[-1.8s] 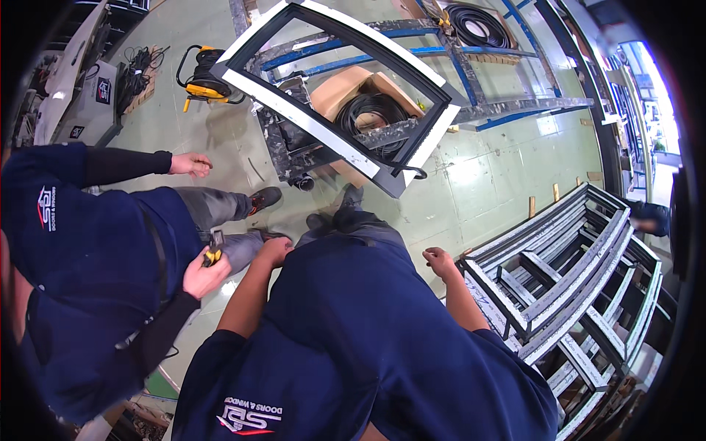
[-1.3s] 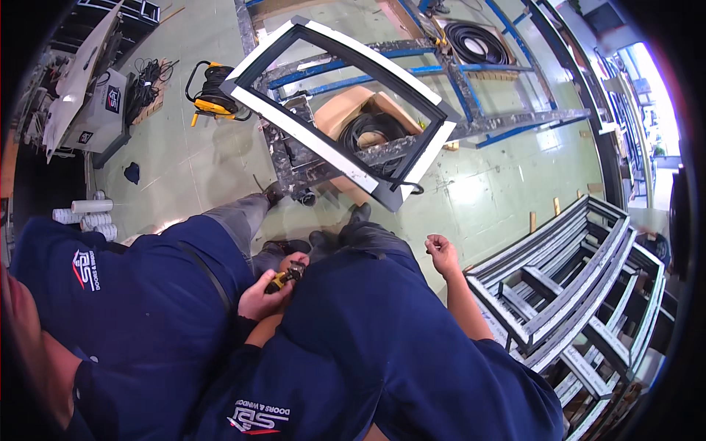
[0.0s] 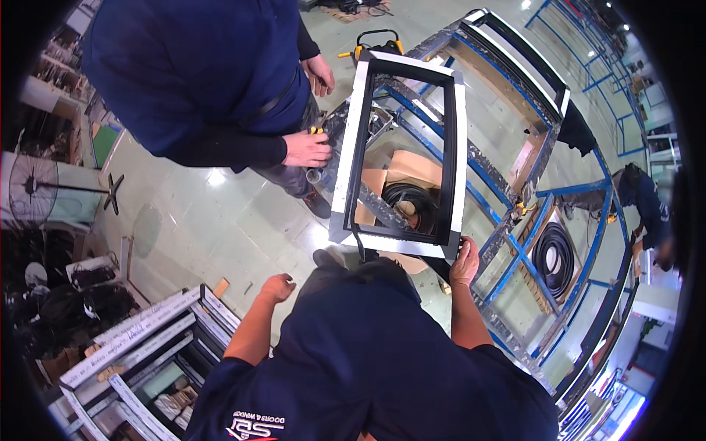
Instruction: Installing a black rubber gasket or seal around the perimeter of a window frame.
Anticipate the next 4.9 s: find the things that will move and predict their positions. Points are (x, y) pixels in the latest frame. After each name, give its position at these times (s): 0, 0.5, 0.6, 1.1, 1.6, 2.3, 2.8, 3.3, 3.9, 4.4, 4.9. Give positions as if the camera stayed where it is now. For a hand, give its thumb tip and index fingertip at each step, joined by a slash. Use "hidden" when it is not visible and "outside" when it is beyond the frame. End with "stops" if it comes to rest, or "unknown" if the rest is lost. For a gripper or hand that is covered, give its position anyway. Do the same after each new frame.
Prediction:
black rubber gasket strip: (353, 204) (353, 204) (353, 204) (353, 226) (371, 211) stops
left hand: (296, 284)/(291, 279) (322, 278)/(315, 274) (330, 280)/(323, 278) (371, 256)/(375, 262) (337, 243)/(342, 255) (325, 250)/(335, 249) (311, 267)/(316, 260) (313, 269)/(329, 269) (313, 271)/(327, 270) (313, 275)/(324, 276) (314, 280)/(320, 282)
right hand: (468, 240)/(463, 236) (450, 226)/(450, 215) (453, 218)/(450, 210) (451, 196)/(451, 193) stops

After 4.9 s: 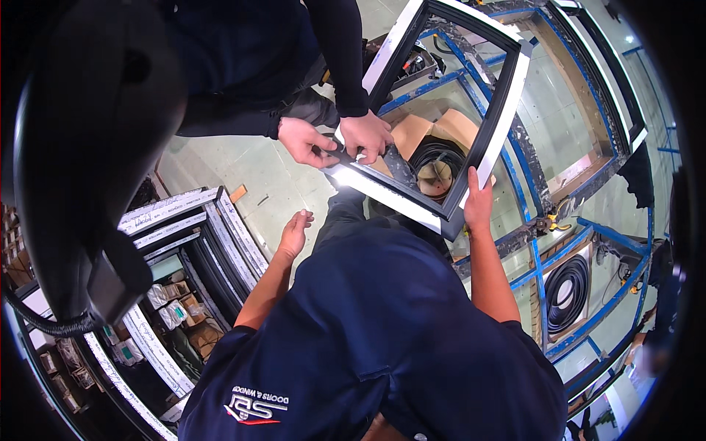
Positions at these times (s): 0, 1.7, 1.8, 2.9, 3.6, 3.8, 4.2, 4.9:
left hand: (302, 210)/(312, 215) (313, 219)/(316, 223) (313, 219)/(316, 223) (315, 221)/(317, 224) (316, 219)/(318, 222) (317, 220)/(318, 222) (315, 210)/(317, 216) (299, 150)/(297, 145)
right hand: (473, 169)/(475, 169) (473, 169)/(473, 168) (473, 169)/(474, 168) (473, 169)/(474, 167) (473, 169)/(475, 169) (472, 170)/(474, 169) (473, 169)/(477, 170) (483, 215)/(501, 223)

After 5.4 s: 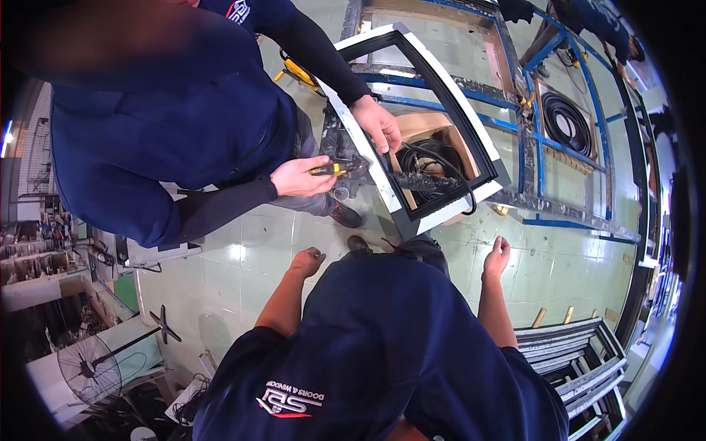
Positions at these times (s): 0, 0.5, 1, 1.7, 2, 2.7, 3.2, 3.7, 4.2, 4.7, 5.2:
right hand: (500, 236)/(501, 238) (475, 266)/(480, 267) (475, 263)/(481, 263) (473, 265)/(480, 264) (472, 265)/(478, 265) (472, 264)/(478, 264) (470, 265)/(477, 265) (469, 266)/(476, 266) (469, 267)/(476, 266) (473, 264)/(480, 263) (468, 182)/(482, 163)

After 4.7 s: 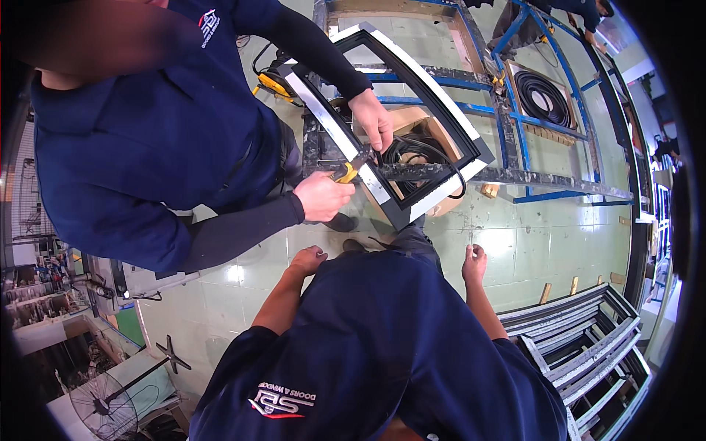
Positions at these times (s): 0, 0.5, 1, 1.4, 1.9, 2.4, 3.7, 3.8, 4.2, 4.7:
left hand: (328, 256)/(321, 254) (333, 256)/(326, 252) (336, 256)/(328, 254) (360, 287)/(354, 286) (422, 233)/(416, 228) (434, 194)/(435, 184) (430, 198)/(443, 186) (430, 197)/(443, 185) (435, 192)/(443, 181) (434, 185)/(429, 180)
right hand: (469, 245)/(475, 244) (452, 162)/(463, 142) (457, 125)/(458, 102) (478, 131)/(477, 121) (469, 130)/(467, 124) stops

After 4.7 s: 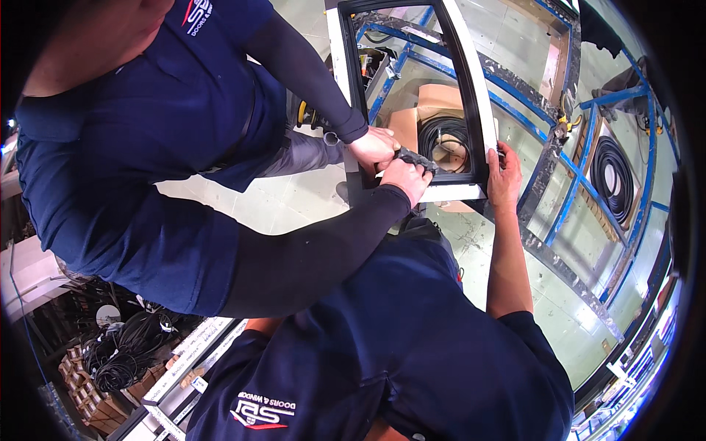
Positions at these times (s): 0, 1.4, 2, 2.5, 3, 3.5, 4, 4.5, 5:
white and black window frame: (410, 93) (408, 89) (420, 84) (409, 91) (410, 91) (405, 102) (398, 89) (394, 94) (404, 93)
black rubber gasket strip: (436, 176) (436, 176) (436, 176) (436, 176) (436, 176) (436, 176) (285, 131) (303, 85) (361, 82)
left hand: (421, 183)/(421, 176) (424, 175)/(422, 170) (418, 188)/(418, 178) (343, 180)/(351, 179) (347, 184)/(365, 192) (328, 220)/(325, 221) (308, 171)/(309, 169) (359, 100)/(364, 94) (365, 108)/(369, 106)
right hand: (491, 151)/(499, 144) (490, 151)/(498, 144) (490, 146)/(499, 140) (476, 150)/(485, 145) (495, 143)/(495, 141) (487, 144)/(499, 135) (368, 124)/(376, 122) (367, 126)/(373, 125) (367, 123)/(372, 125)

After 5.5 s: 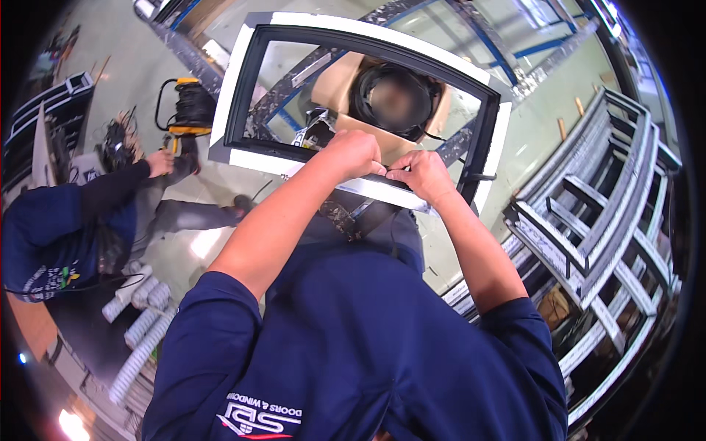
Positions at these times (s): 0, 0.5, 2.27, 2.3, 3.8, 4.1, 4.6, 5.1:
white and black window frame: (362, 105) (362, 107) (363, 96) (361, 96) (362, 108) (367, 115) (386, 119) (394, 115)
black rubber gasket strip: (386, 178) (382, 170) (346, 162) (345, 162) (395, 176) (428, 186) (441, 190) (443, 194)
left hand: (378, 173)/(374, 168) (367, 168)/(365, 159) (332, 161)/(321, 153) (331, 162)/(321, 154) (369, 166)/(365, 160) (414, 180)/(404, 172) (437, 184)/(431, 170) (443, 190)/(436, 185)
right hand: (392, 176)/(394, 171) (394, 176)/(399, 171) (350, 164)/(359, 159) (352, 165)/(359, 161) (425, 186)/(429, 184) (485, 179)/(491, 169) (484, 196)/(476, 190) (485, 196)/(473, 186)

